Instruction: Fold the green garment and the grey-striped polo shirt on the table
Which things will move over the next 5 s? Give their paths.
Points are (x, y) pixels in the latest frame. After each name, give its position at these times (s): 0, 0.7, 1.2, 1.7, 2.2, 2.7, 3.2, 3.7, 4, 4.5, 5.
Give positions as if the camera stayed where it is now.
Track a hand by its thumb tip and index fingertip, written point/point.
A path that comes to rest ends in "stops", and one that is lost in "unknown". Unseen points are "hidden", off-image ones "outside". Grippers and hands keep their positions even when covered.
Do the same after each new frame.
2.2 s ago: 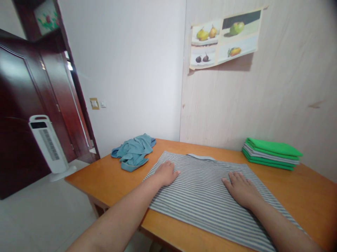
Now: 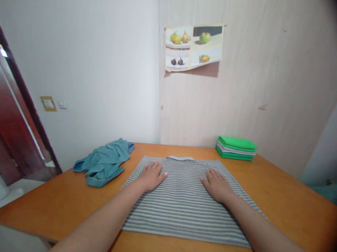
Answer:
grey-striped polo shirt: (183, 193) (183, 193) (183, 193) (183, 193) (183, 193) (183, 193) (183, 193) (183, 193) (183, 193) (183, 193) (185, 200)
left hand: (167, 174)/(162, 165) (149, 201)/(148, 184) (149, 202)/(148, 184) (144, 211)/(144, 190) (144, 213)/(145, 191) (144, 219)/(145, 195) (144, 220)/(146, 197) (144, 220)/(146, 197) (135, 226)/(141, 207) outside/(117, 232) (98, 237)/(111, 228)
right hand: (202, 178)/(207, 171) (210, 184)/(214, 176) (217, 193)/(220, 182) (219, 202)/(224, 189) (215, 194)/(220, 181) (211, 182)/(217, 175) (201, 180)/(208, 173) (211, 195)/(212, 185) (253, 237)/(243, 220) outside outside

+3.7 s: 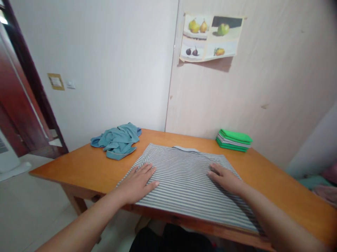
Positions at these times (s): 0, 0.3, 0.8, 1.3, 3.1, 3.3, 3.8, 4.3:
grey-striped polo shirt: (183, 178) (183, 178) (183, 178) (188, 177) (187, 159) (186, 158) (187, 158) (185, 175)
left hand: (158, 184)/(157, 170) (151, 187)/(154, 176) (130, 205)/(137, 190) (126, 190)/(133, 187) (152, 146)/(152, 146) (151, 145)/(151, 146) (148, 144)/(148, 141) (166, 150)/(167, 147)
right hand: (209, 173)/(210, 167) (240, 198)/(233, 189) (257, 241)/(246, 215) (264, 226)/(253, 215) (224, 159)/(223, 157) (225, 156)/(226, 155) (226, 156)/(227, 152) (211, 155)/(211, 154)

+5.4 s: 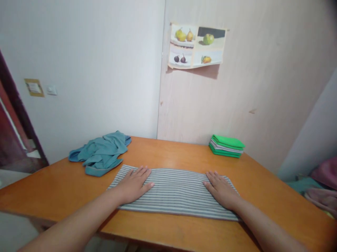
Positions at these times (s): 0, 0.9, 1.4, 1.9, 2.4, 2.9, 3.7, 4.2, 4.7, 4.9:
left hand: (153, 185)/(151, 172) (181, 186)/(177, 173) stops
right hand: (205, 184)/(207, 176) (205, 185)/(207, 176) (182, 180)/(183, 171) (188, 185)/(191, 173) (211, 183)/(214, 175) (208, 188)/(212, 178) (170, 182)/(174, 172) (170, 186)/(174, 175) (168, 189)/(171, 176) (169, 190)/(172, 177)

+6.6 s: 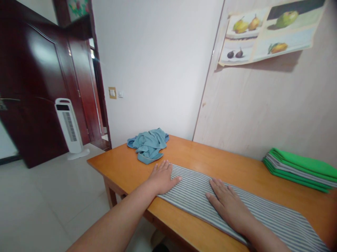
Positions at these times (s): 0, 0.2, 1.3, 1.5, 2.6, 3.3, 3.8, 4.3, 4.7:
left hand: (181, 178)/(172, 165) (181, 177)/(172, 165) (189, 183)/(184, 170) (198, 190)/(194, 176) (222, 197)/(215, 181) (231, 206)/(221, 186) (230, 206)/(221, 185) unknown
right hand: (207, 195)/(210, 183) (207, 195)/(210, 182) (207, 192)/(210, 181) (205, 197)/(207, 183) (228, 195)/(234, 184) (228, 196)/(233, 184) (251, 200)/(260, 194) (264, 204)/(273, 199) (268, 207)/(277, 201)

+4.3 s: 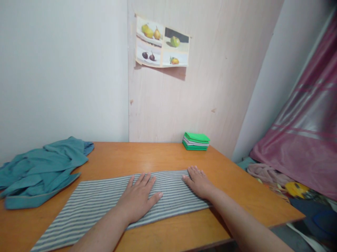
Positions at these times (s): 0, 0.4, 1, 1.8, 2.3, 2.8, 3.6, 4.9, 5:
right hand: (183, 177)/(188, 169) (185, 178)/(190, 170) (170, 200)/(175, 181) (171, 199)/(176, 181) (181, 189)/(187, 176) (185, 181)/(192, 172) (163, 187)/(166, 174) (151, 191)/(155, 178) (152, 191)/(155, 178)

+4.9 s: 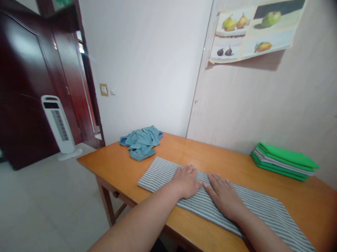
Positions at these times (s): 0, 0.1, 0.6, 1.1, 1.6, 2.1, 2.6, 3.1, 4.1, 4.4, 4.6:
grey-striped polo shirt: (202, 196) (202, 196) (202, 196) (202, 196) (202, 196) (202, 196) (202, 193) (211, 197) (230, 206) stops
left hand: (203, 182)/(197, 170) (203, 182)/(196, 169) (189, 180)/(180, 167) (176, 175)/(169, 163) (157, 159)/(158, 160) (154, 170)/(149, 171) (155, 170)/(152, 170) unknown

